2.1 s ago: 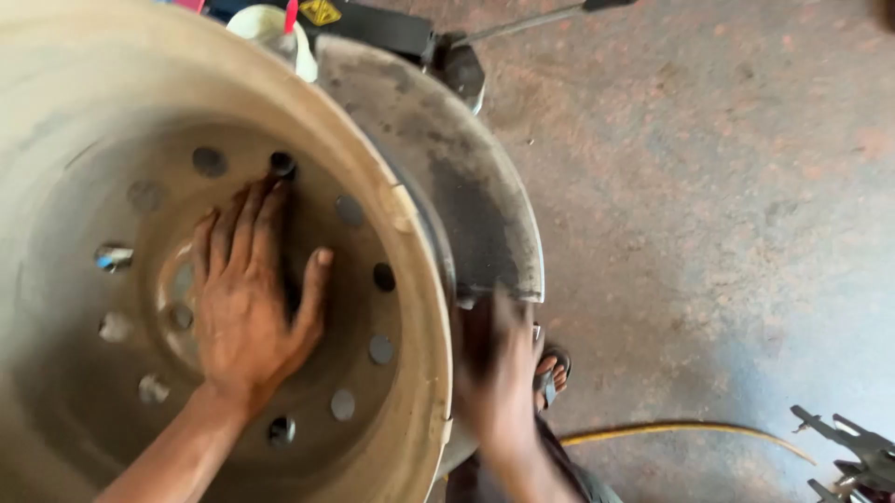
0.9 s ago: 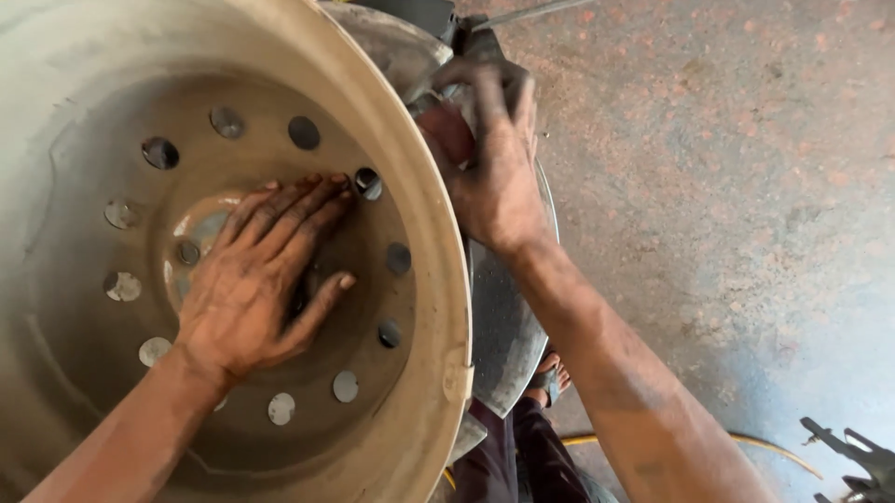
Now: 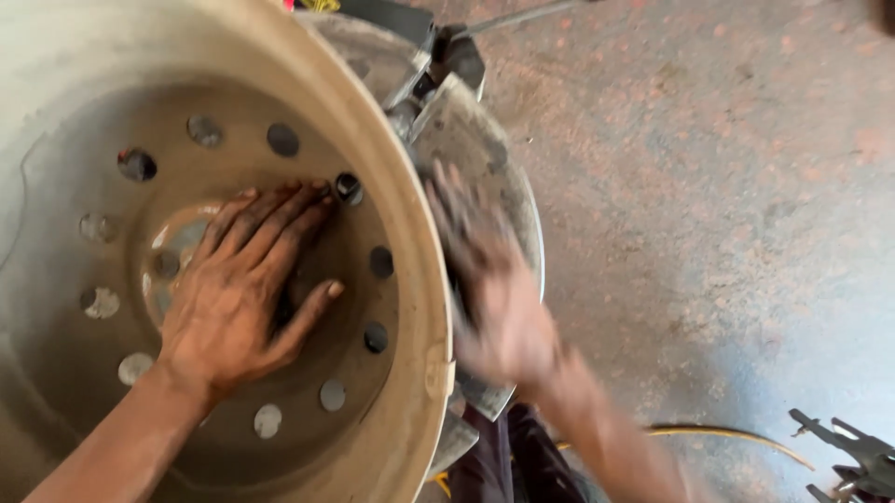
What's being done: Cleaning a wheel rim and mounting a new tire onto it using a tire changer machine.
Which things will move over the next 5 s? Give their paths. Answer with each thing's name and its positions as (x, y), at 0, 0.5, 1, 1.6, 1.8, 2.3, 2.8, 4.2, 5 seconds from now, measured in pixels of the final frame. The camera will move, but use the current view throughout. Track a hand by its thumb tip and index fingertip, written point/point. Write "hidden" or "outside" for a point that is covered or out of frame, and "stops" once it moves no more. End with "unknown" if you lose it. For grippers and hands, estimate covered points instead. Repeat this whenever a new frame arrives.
steel wheel rim: (217, 258) (206, 244) (209, 239) (215, 258) (214, 268) (223, 265) (213, 237) (228, 242) (221, 239)
reddish abrasive pad: hidden hidden hidden (440, 179) (429, 130) (471, 248) (478, 300) hidden hidden
left hand: (330, 283)/(317, 199) (334, 285)/(314, 196) (325, 295)/(299, 190) (315, 308)/(324, 210) (316, 304)/(325, 215) (314, 302)/(321, 213) (264, 234)/(186, 150) (284, 250)/(271, 162) (281, 251)/(266, 163)
right hand: (428, 305)/(427, 219) (456, 350)/(454, 255) (417, 272)/(421, 166) (431, 209)/(422, 179) (415, 131)/(432, 101) (453, 286)/(510, 240) (449, 254)/(458, 241) (440, 397)/(440, 353) (431, 376)/(451, 292)

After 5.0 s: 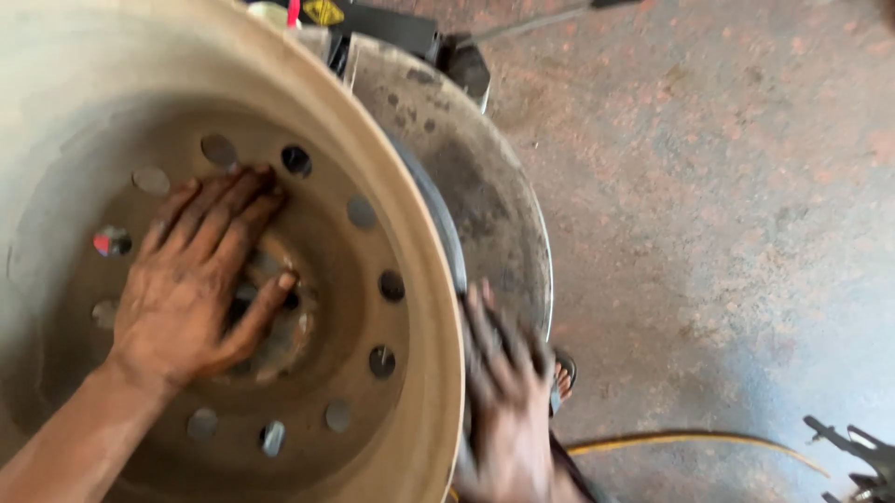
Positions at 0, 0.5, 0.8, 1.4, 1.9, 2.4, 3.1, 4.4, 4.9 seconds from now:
steel wheel rim: (227, 265) (225, 272) (223, 274) (226, 272) (236, 273) (235, 267) (241, 284) (234, 259) (226, 252)
reddish abrasive pad: hidden hidden hidden hidden hidden (486, 347) (449, 195) (486, 341) (471, 231)
left hand: (286, 275)/(271, 188) (264, 245)/(226, 166) (272, 249)/(242, 167) (283, 252)/(261, 172) (286, 247)/(262, 171) (284, 251)/(262, 175) (284, 244)/(266, 179) (278, 241)/(265, 183) (273, 249)/(262, 186)
right hand: (436, 400)/(456, 313) (407, 322)/(438, 216) (418, 308)/(439, 211) (437, 367)/(459, 260) (420, 337)/(443, 241) (440, 413)/(445, 350) (435, 163)/(428, 173) (465, 326)/(497, 274) (446, 224)/(448, 224)

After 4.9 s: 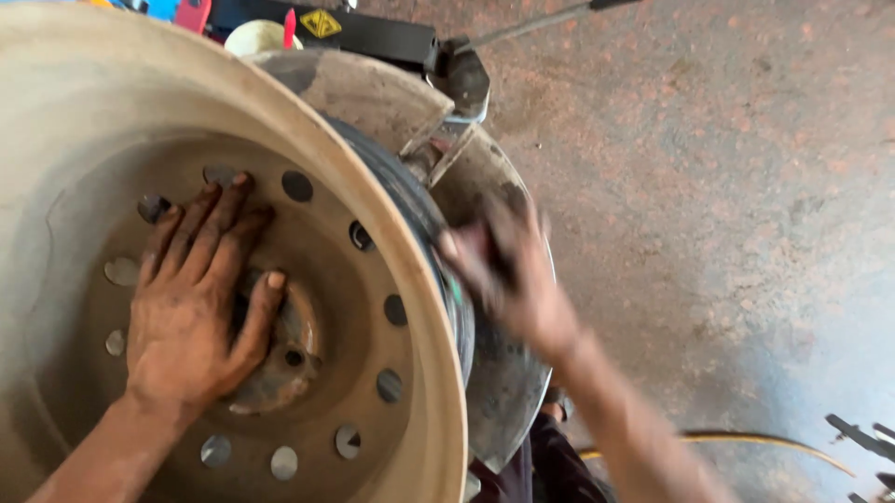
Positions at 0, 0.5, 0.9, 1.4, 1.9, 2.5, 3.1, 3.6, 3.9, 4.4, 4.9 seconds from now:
steel wheel rim: (227, 279) (219, 284) (228, 280) (226, 301) (252, 307) (231, 292) (216, 287) (209, 289) (207, 287) (213, 288) (228, 300)
reddish abrasive pad: (473, 246) (452, 197) (465, 220) (502, 318) hidden hidden hidden hidden hidden (478, 275) (498, 301)
left hand: (273, 274)/(260, 212) (294, 288)/(293, 222) (305, 297)/(294, 202) (314, 307)/(313, 213) (309, 294)/(312, 211) (312, 288)/(309, 209) (312, 290)/(310, 210) (312, 297)/(312, 213) (312, 297)/(308, 207) (302, 294)/(287, 196) (309, 299)/(312, 201)
right hand: (447, 241)/(450, 239) (426, 210)/(451, 204) (441, 228)/(450, 218) (476, 323)/(494, 295) (461, 417)/(471, 357) (429, 402)/(465, 309) (475, 387)/(472, 298) (474, 369)/(461, 282) (466, 372)/(459, 284) (467, 332)/(453, 293) (467, 290)/(479, 273)

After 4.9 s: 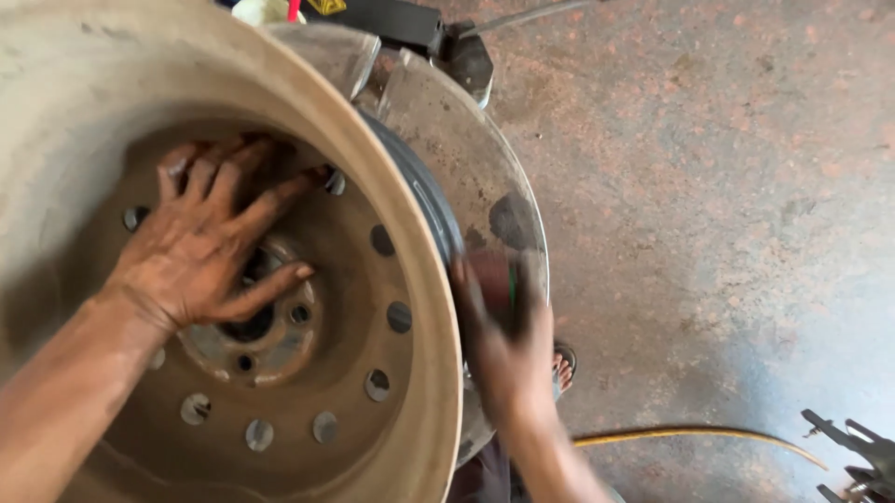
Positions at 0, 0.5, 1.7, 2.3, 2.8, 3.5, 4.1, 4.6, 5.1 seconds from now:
steel wheel rim: (224, 268) (227, 263) (232, 266) (232, 260) (226, 260) (224, 262) (235, 274) (245, 275) (244, 275)
reddish abrasive pad: (489, 279) (476, 247) (486, 312) hidden hidden hidden hidden hidden hidden
left hand: (304, 271)/(309, 174) (306, 272)/(311, 183) (305, 267)/(309, 182) (303, 261)/(303, 178) (305, 253)/(277, 196) (311, 260)/(289, 183) (312, 265)/(288, 184) (309, 253)/(279, 174) (308, 235)/(277, 163)
right hand: (459, 267)/(472, 252) (452, 240)/(459, 228) (446, 388)/(463, 312) (442, 264)/(434, 195) (454, 375)/(457, 293) (446, 381)/(451, 299) (435, 257)/(417, 180) (449, 393)/(453, 330) (419, 434)/(426, 400)

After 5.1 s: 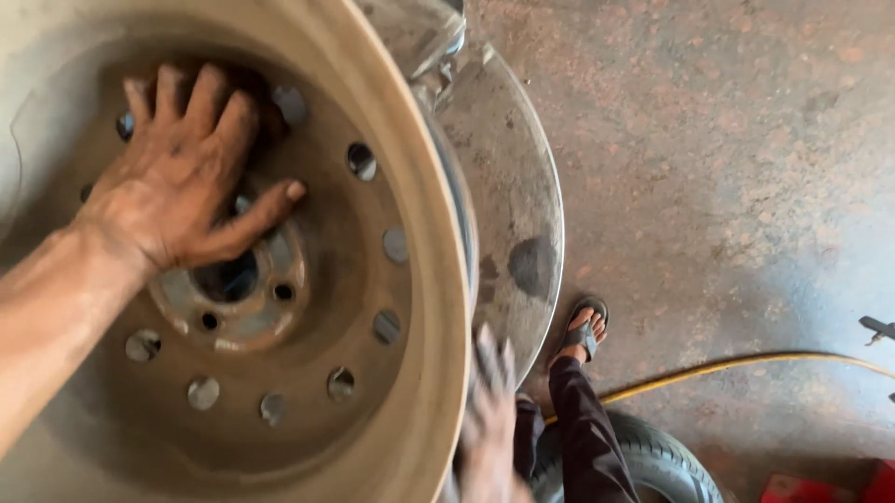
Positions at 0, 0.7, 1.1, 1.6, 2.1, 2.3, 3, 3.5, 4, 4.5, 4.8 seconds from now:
steel wheel rim: (227, 245) (204, 220) (196, 218) (199, 222) (201, 229) (206, 220) (198, 215) (208, 238) (216, 246) (211, 238) (201, 217)
reddish abrasive pad: hidden (491, 307) (490, 182) (363, 28) (474, 224) hidden hidden hidden hidden (500, 298) (503, 250)
left hand: (287, 190)/(239, 116) (288, 183)/(245, 108) (293, 203)/(265, 122) (289, 194)/(248, 132) (281, 186)/(224, 119) (282, 183)/(232, 131) (270, 148)/(240, 116) (294, 162)/(265, 116) (295, 174)/(269, 132) (287, 149)/(271, 108) (289, 152)/(271, 102)
right hand: (448, 390)/(449, 353) (471, 280)/(504, 262) (427, 122)/(448, 116) (341, 56)/(375, 63) (472, 260)/(475, 211) (482, 258)/(475, 202) (467, 263)/(454, 168) (425, 178)/(397, 97) (469, 312)/(465, 231) (467, 308)/(501, 265) (470, 248)/(484, 237)

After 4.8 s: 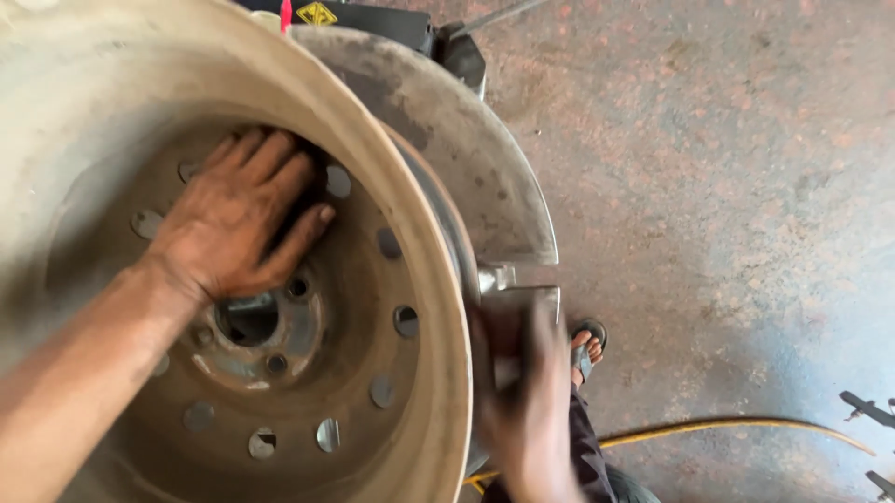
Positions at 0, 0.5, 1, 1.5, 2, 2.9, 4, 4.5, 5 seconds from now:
steel wheel rim: (231, 265) (222, 260) (215, 258) (218, 258) (211, 252) (214, 261) (197, 272) (196, 272) (183, 270)
reddish abrasive pad: (502, 328) (486, 231) (401, 110) (472, 212) (470, 214) (456, 186) (478, 258) (457, 203) (459, 216)
left hand: (317, 212)/(306, 165) (324, 217)/(312, 175) (326, 219)/(319, 176) (313, 210)/(315, 182) (320, 233)/(341, 184) (313, 199)/(313, 159) (324, 203)/(301, 169) (322, 197)/(289, 178) (338, 213)/(309, 180)
right hand: (472, 323)/(486, 313) (453, 225)/(461, 211) (394, 134)/(396, 103) (458, 234)/(461, 202) (452, 226)/(454, 202) (430, 182)/(430, 173) (455, 260)/(484, 216) (423, 198)/(429, 193) (427, 207)/(428, 194)

